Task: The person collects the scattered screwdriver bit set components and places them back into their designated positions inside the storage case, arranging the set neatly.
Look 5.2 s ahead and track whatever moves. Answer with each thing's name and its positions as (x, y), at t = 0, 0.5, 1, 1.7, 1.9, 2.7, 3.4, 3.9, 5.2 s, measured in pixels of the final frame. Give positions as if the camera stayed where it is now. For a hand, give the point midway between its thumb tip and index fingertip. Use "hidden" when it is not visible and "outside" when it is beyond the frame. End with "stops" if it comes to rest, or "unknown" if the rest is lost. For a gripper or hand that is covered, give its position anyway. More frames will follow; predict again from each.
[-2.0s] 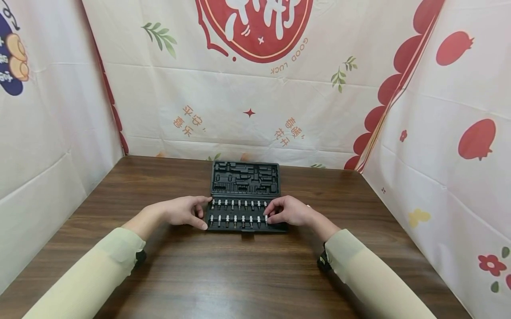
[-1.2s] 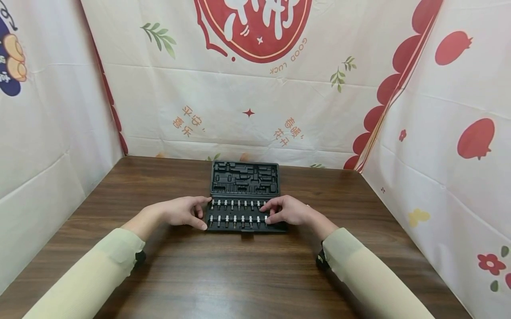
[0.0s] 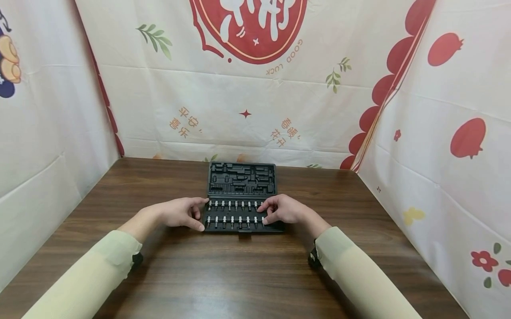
right hand: (268, 217) (268, 217) (268, 217) (268, 217) (269, 217) (279, 210) (298, 209) (316, 204) (315, 208)

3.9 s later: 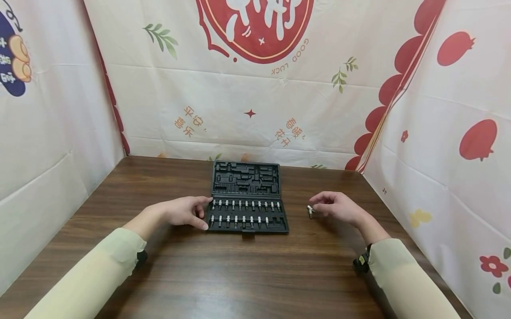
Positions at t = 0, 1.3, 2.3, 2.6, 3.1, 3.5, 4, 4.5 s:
silver screwdriver bit socket: (309, 208) (312, 207) (318, 206) (321, 200) (311, 198) (298, 202) (287, 208) (279, 215)
right hand: (320, 205) (319, 209) (325, 206) (328, 200) (318, 197) (305, 201) (294, 208) (286, 215)

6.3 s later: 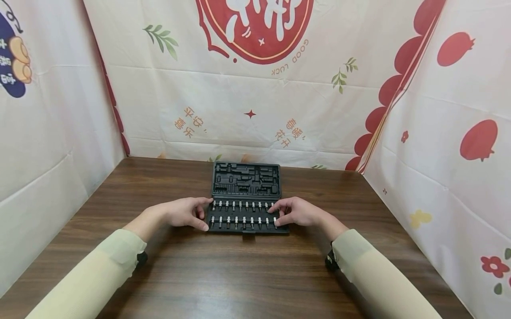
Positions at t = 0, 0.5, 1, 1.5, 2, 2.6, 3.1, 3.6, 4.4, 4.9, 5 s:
right hand: (280, 218) (280, 218) (280, 219) (279, 218) (279, 218) (280, 219) (281, 217) (299, 207) (325, 213) stops

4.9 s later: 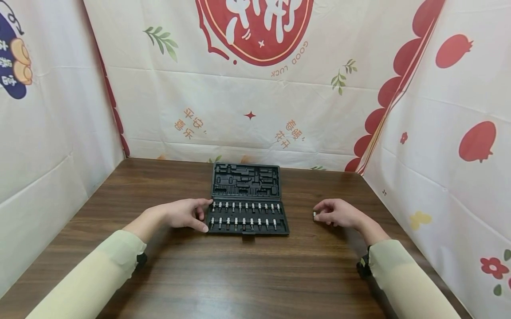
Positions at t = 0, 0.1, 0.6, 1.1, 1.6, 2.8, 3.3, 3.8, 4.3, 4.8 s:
silver screwdriver bit socket: (315, 214) (314, 214) (313, 215) (310, 213) (298, 207) (286, 209) (284, 212) (284, 215) (282, 219) (282, 222)
right hand: (322, 215) (321, 215) (320, 216) (318, 215) (306, 207) (294, 209) (292, 213) (292, 216) (290, 220) (290, 222)

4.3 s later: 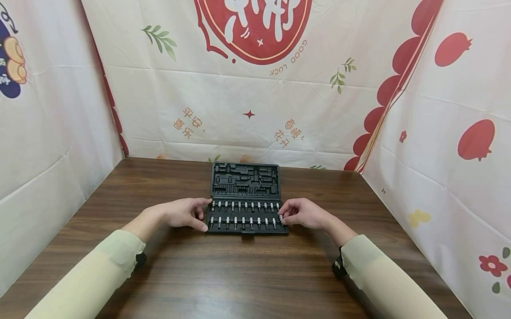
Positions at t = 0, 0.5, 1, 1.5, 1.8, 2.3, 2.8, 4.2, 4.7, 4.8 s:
right hand: (289, 218) (289, 221) (287, 218) (287, 218) (287, 218) (287, 218) (287, 218) (299, 180) (303, 162) (301, 161)

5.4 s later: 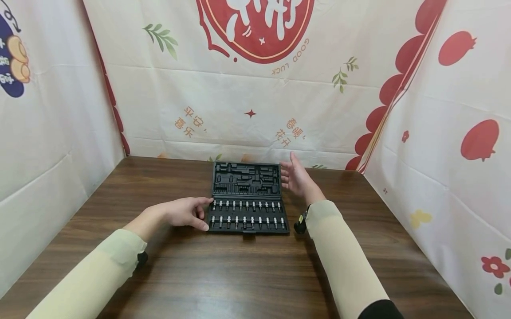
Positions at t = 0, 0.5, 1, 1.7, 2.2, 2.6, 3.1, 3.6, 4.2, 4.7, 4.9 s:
black plastic bit case: (248, 198) (248, 198) (248, 198) (248, 200) (249, 201) (248, 203) (249, 205) (249, 208) (249, 211) stops
left hand: (220, 213) (220, 213) (220, 213) (220, 213) (214, 199) (204, 163) (220, 162) (228, 168) (239, 187) (240, 202) (240, 205)
right hand: (293, 157) (296, 155) (300, 155) (304, 161) (305, 165) (306, 168) (304, 173) (292, 186) (281, 195) (279, 205) (279, 208)

